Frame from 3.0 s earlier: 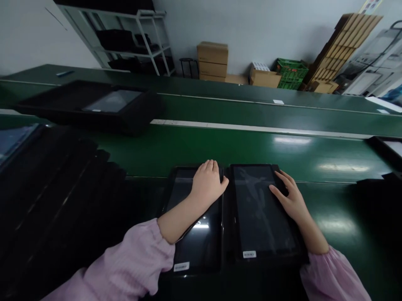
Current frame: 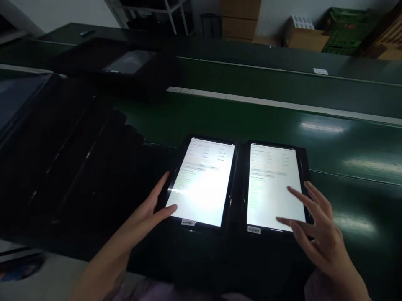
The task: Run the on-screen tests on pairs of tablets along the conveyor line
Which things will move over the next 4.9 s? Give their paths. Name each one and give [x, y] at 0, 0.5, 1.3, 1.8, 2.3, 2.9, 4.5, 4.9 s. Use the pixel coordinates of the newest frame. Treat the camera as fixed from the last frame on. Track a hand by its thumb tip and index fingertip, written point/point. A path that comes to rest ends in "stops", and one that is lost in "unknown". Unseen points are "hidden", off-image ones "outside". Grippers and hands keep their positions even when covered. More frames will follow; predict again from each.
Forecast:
left hand: [176, 196]/[166, 172] [192, 189]/[164, 162] [172, 203]/[170, 173] [172, 202]/[172, 174] [171, 203]/[168, 170] [171, 203]/[165, 171] [166, 173]/[168, 170] [166, 173]/[170, 169]
right hand: [292, 223]/[276, 220] [305, 215]/[289, 212] [266, 228]/[253, 228] [275, 224]/[260, 226] [265, 224]/[251, 227] [295, 210]/[277, 209] [276, 193]/[263, 190] [286, 186]/[276, 179]

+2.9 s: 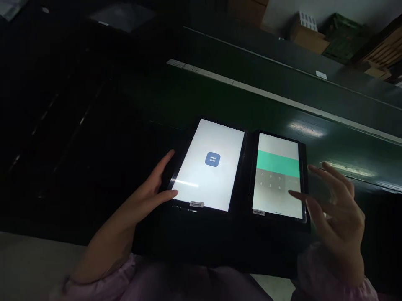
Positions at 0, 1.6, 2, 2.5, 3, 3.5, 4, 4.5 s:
left hand: [180, 184]/[170, 152] [170, 155]/[169, 152] [169, 155]/[170, 151] [170, 153]/[172, 151] [171, 152]/[173, 150] [173, 160]/[183, 157] [178, 161]/[182, 154] [195, 161]/[187, 143]
right hand: [304, 194]/[288, 192] [284, 180]/[271, 178] [293, 174]/[282, 169] [299, 171]/[287, 167] [301, 173]/[289, 166] [235, 168]/[226, 161] [234, 167]/[227, 160] [212, 180]/[203, 173]

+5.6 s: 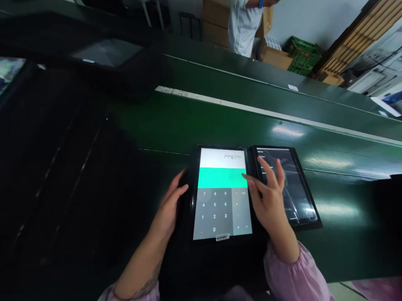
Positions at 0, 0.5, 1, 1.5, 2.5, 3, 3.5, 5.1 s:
right hand: [252, 181]/[242, 176] [290, 170]/[281, 163] [302, 184]/[294, 182] [305, 188]/[295, 184] [296, 198]/[283, 194] [289, 180]/[280, 173] [287, 169]/[276, 162] unknown

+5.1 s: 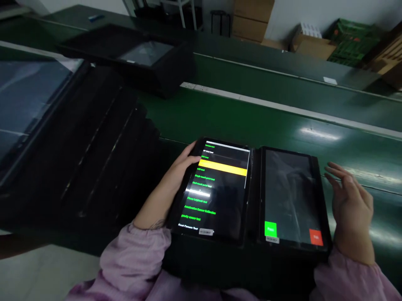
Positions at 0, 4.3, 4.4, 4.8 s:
black foam tray with two tablets: [254, 195] outside stops
black foam tray with two tablets: [26, 121] [230, 184] [240, 192] [247, 191]

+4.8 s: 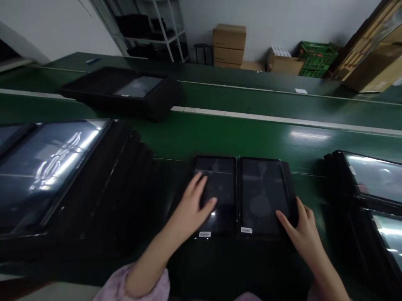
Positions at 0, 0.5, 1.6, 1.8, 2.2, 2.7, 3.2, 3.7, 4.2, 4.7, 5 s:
left hand: [214, 197]/[206, 178] [229, 192]/[219, 169] [208, 160]/[205, 149] [172, 184]/[165, 174] [184, 200]/[179, 182] [190, 191]/[184, 174] [188, 177]/[184, 173] [180, 195]/[179, 188] [194, 238]/[175, 201] [185, 213]/[179, 198] [180, 220]/[179, 202]
right hand: [279, 208]/[293, 196] [270, 201]/[282, 186] [281, 175]/[282, 169] [291, 190]/[287, 188] [295, 200]/[289, 192] [282, 200]/[275, 189] [292, 202]/[282, 195] [287, 224]/[274, 227] [284, 218]/[272, 209] [278, 225]/[266, 222] [256, 227]/[249, 228]

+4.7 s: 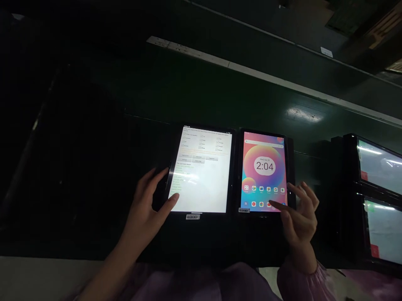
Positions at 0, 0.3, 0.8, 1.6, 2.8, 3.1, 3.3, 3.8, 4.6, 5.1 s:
black foam tray with two tablets: [236, 173] [236, 173] [236, 173] [236, 173] [236, 173] [236, 173] [236, 173] [236, 173] [236, 173] [247, 175]
left hand: [174, 189]/[166, 170] [168, 196]/[165, 175] [173, 200]/[168, 175] [172, 200]/[168, 175] [153, 165]/[150, 160] [153, 165]/[151, 162] [153, 165]/[151, 162] [153, 165]/[151, 163] [161, 162]/[161, 152] [175, 167]/[179, 155]
right hand: [280, 206]/[267, 203] [257, 207]/[248, 208] [265, 208]/[253, 210] [274, 200]/[265, 202] [287, 166]/[277, 164] [288, 166]/[279, 166] [273, 177]/[263, 180] [288, 168]/[278, 167] [285, 167]/[276, 164] [235, 171]/[227, 165]

